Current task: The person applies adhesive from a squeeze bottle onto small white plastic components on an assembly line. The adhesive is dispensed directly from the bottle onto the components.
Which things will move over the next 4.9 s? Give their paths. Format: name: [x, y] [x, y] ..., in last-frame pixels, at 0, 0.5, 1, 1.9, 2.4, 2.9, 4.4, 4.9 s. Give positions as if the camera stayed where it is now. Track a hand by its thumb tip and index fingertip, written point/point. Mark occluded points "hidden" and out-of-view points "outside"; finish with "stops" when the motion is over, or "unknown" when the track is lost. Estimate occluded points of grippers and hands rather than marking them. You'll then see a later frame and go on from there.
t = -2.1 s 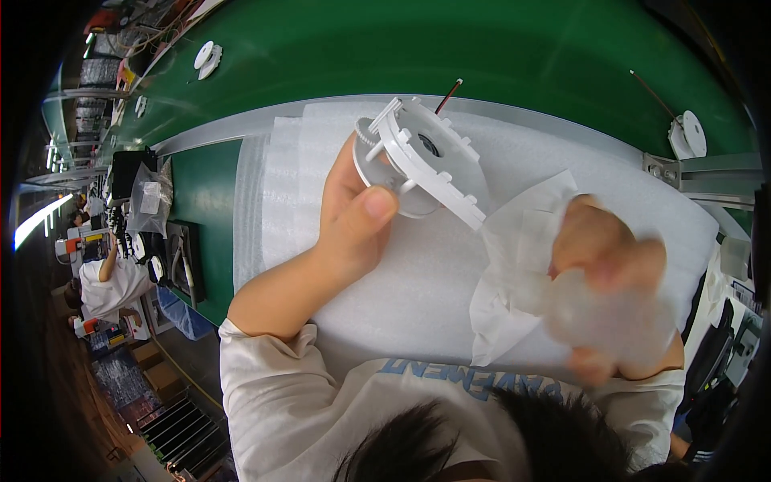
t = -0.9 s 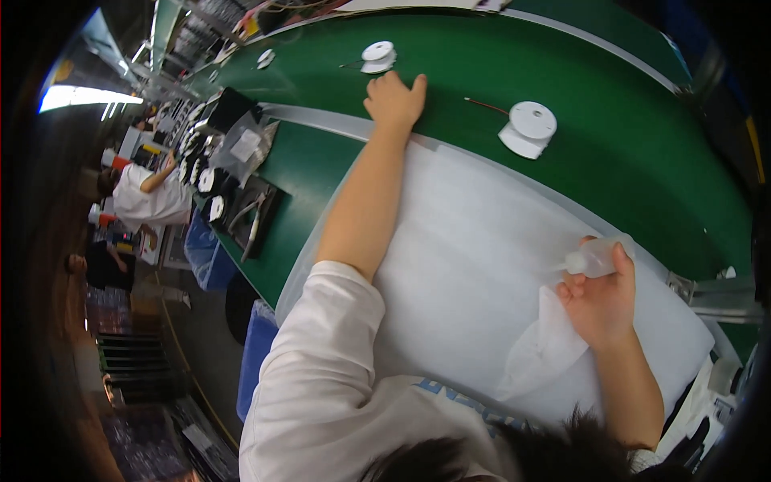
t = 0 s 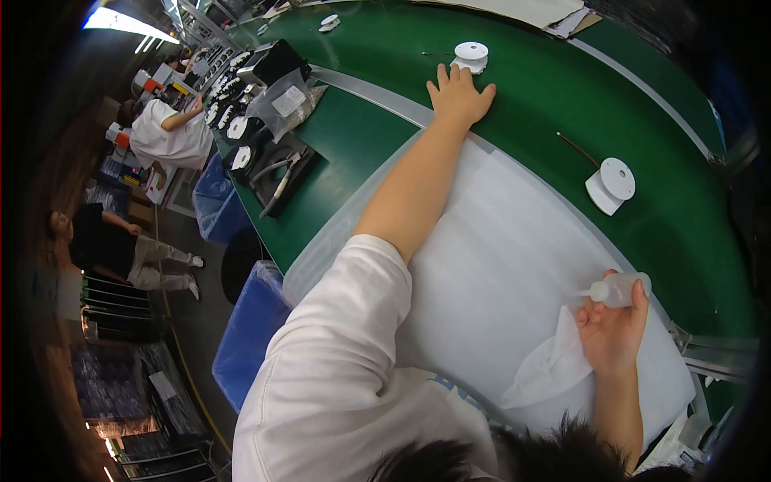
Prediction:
translucent adhesive squeeze bottle: [618, 289] [619, 289] [623, 291] [627, 388] [618, 389] [612, 389] [594, 401] [595, 388]
white plastic component with wire: [470, 57] [474, 70] [519, 56] [565, 285] [558, 296] [560, 295] [577, 269] [571, 276]
left hand: [491, 89]/[462, 71] [496, 83]/[468, 78] [527, 80]/[500, 47] [525, 308]/[548, 313] [522, 315]/[541, 333] [530, 320]/[550, 334] [529, 298]/[565, 234] [534, 314]/[558, 241]
right hand: [641, 278]/[608, 276] [642, 278]/[610, 275] [645, 284]/[614, 279] [587, 450]/[646, 369] [569, 431]/[641, 366] [565, 420]/[634, 367] [562, 405]/[611, 388] [564, 395]/[611, 374]

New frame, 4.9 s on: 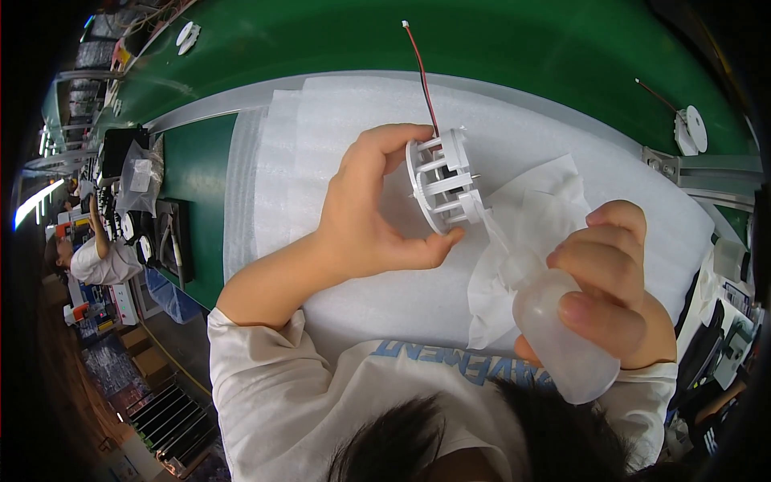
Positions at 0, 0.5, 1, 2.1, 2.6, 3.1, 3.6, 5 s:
translucent adhesive squeeze bottle: [560, 328] [556, 330] [556, 331] [548, 169] [546, 161] [545, 151] [542, 150] [537, 149]
white plastic component with wire: [443, 181] [429, 165] [423, 159] [388, 9] [386, 13] [705, 133] stops
left hand: [449, 233]/[423, 134] [437, 223]/[426, 140] [423, 203]/[435, 135] [397, 20]/[380, 6] [391, 17]/[362, 19] [303, 10]/[297, 15] [327, 9]/[293, 6] [339, 9]/[304, 0]
right hand: [520, 341]/[574, 310] [511, 344]/[567, 313] [510, 345]/[570, 315] [558, 180]/[512, 167] [564, 156]/[519, 152] [565, 139]/[523, 140] [560, 141]/[518, 142] [553, 142]/[513, 143]

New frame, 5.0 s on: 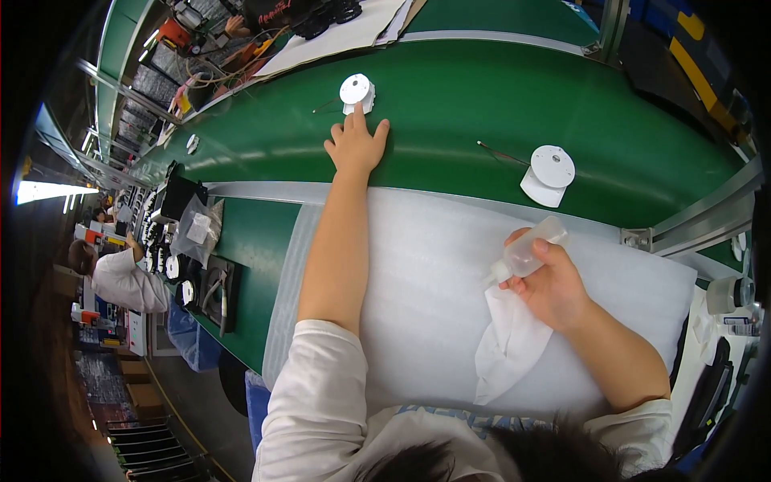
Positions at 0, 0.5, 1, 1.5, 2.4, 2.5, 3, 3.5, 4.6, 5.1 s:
translucent adhesive squeeze bottle: [530, 248] [530, 249] [530, 249] [529, 251] [526, 249] [531, 253] [590, 340] [570, 357] [565, 356] [555, 357]
white plastic component with wire: [357, 93] [373, 104] [366, 133] [375, 99] [430, 194] [436, 209] [474, 259] [482, 271] [483, 262] [470, 249]
left hand: [387, 126]/[359, 111] [387, 133]/[367, 126] [384, 126]/[345, 131] [394, 113]/[352, 98] [445, 219]/[400, 168] [443, 232]/[406, 190] [466, 290]/[469, 295] [469, 309]/[474, 312] [470, 295]/[477, 300] [466, 274]/[462, 246]
right hand: [541, 242]/[514, 246] [541, 242]/[514, 246] [541, 242]/[516, 245] [541, 244]/[514, 246] [532, 245]/[507, 246] [541, 245]/[514, 247] [559, 387]/[597, 305] [533, 392]/[574, 333] [524, 377]/[558, 332] [519, 369]/[544, 336]

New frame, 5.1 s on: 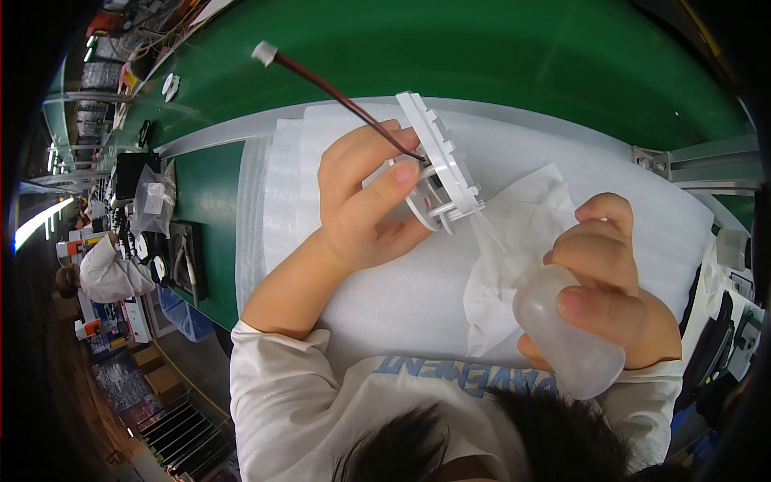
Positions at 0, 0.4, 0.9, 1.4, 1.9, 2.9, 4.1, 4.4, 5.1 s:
translucent adhesive squeeze bottle: [564, 325] [561, 337] [565, 324] [560, 321] [561, 321] [533, 176] [529, 163] stops
white plastic component with wire: [435, 165] [432, 164] [436, 172] [434, 164] [421, 154] [362, 69] [402, 40] stops
left hand: [440, 196]/[419, 163] [439, 216]/[398, 133] [449, 237]/[400, 123] [443, 226]/[413, 117] [388, 202]/[405, 117] [363, 71]/[345, 64] [312, 53]/[307, 56] [312, 54]/[306, 55] [312, 60]/[305, 51]
right hand: [514, 333]/[550, 298] [513, 353]/[571, 325] [522, 341]/[574, 307] [514, 330]/[565, 301] [519, 330]/[571, 300] [562, 151]/[506, 169] [550, 136]/[507, 160] [552, 137]/[511, 157] [543, 142]/[503, 160]

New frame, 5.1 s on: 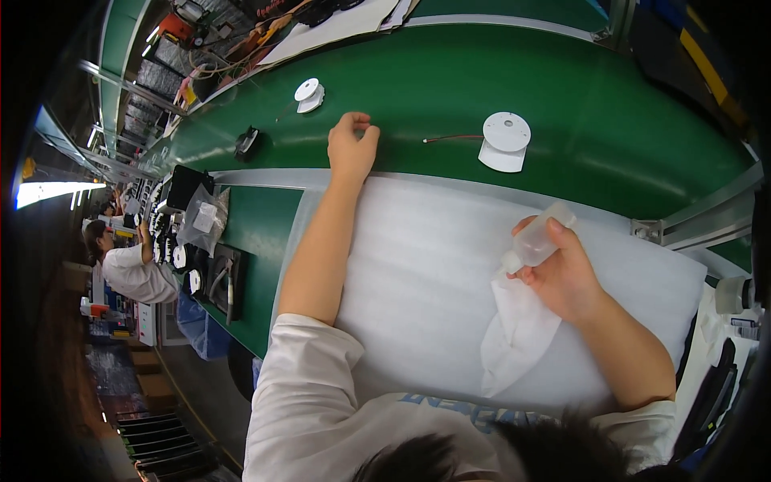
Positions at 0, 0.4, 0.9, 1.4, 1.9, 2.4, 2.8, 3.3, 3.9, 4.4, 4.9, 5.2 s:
translucent adhesive squeeze bottle: [540, 236] [538, 235] [534, 237] [537, 236] [539, 236] [537, 236] [571, 255] [582, 348] [569, 343] [567, 344] [562, 353] [560, 356]
white plastic component with wire: [310, 95] [310, 95] [310, 95] [348, 102] [363, 109] [391, 82] [444, 193] [471, 251] [477, 252] [480, 254] [479, 252] [473, 248]
left hand: [372, 131]/[366, 121] [372, 131]/[365, 119] [380, 110]/[344, 100] [353, 100]/[323, 109] [387, 110]/[357, 99] [404, 104]/[375, 62] [448, 224]/[399, 164] [467, 281]/[467, 235] [474, 289]/[469, 242] [480, 289]/[483, 271] [478, 278]/[477, 254] [477, 270]/[475, 254]
right hand: [552, 221]/[522, 235] [552, 221]/[522, 233] [547, 221]/[518, 232] [548, 220]/[519, 232] [550, 221]/[520, 235] [549, 222]/[519, 234] [592, 251]/[544, 242] [541, 396]/[598, 324] [532, 374]/[579, 321] [525, 354]/[563, 318] [532, 343]/[561, 329] [531, 366]/[570, 339]

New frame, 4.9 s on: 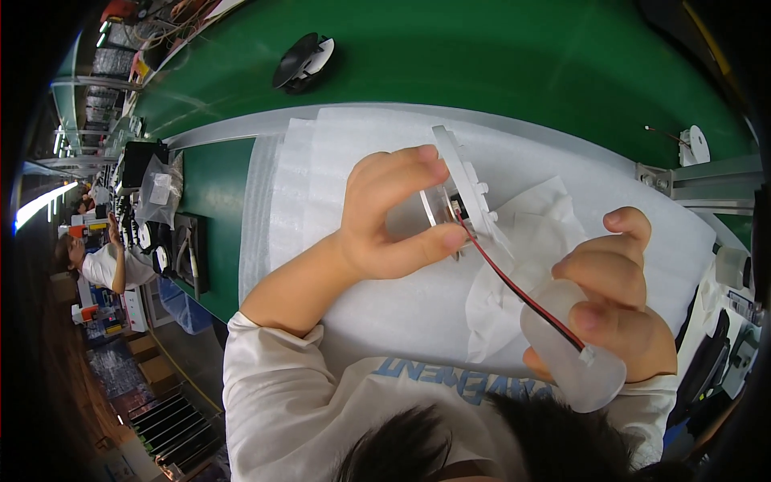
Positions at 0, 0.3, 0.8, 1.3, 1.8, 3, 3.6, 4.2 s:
translucent adhesive squeeze bottle: [567, 339] [564, 343] [556, 341] [551, 338] [553, 332] [558, 214] [554, 211] [539, 209]
white plastic component with wire: [458, 193] [449, 188] [444, 180] [443, 181] [427, 172] [403, 209] [396, 131] [368, 47]
left hand: [457, 225]/[453, 197] [455, 216]/[450, 198] [449, 231]/[410, 155] [457, 246]/[407, 138] [404, 230]/[407, 133] [360, 187]/[457, 191] [331, 147]/[421, 95] [393, 38]/[343, 47]
right hand: [527, 318]/[569, 311] [526, 347]/[580, 327] [510, 354]/[567, 325] [508, 348]/[560, 326] [510, 336]/[562, 318] [582, 181]/[531, 211] [584, 197]/[525, 213] [559, 197]/[508, 213]

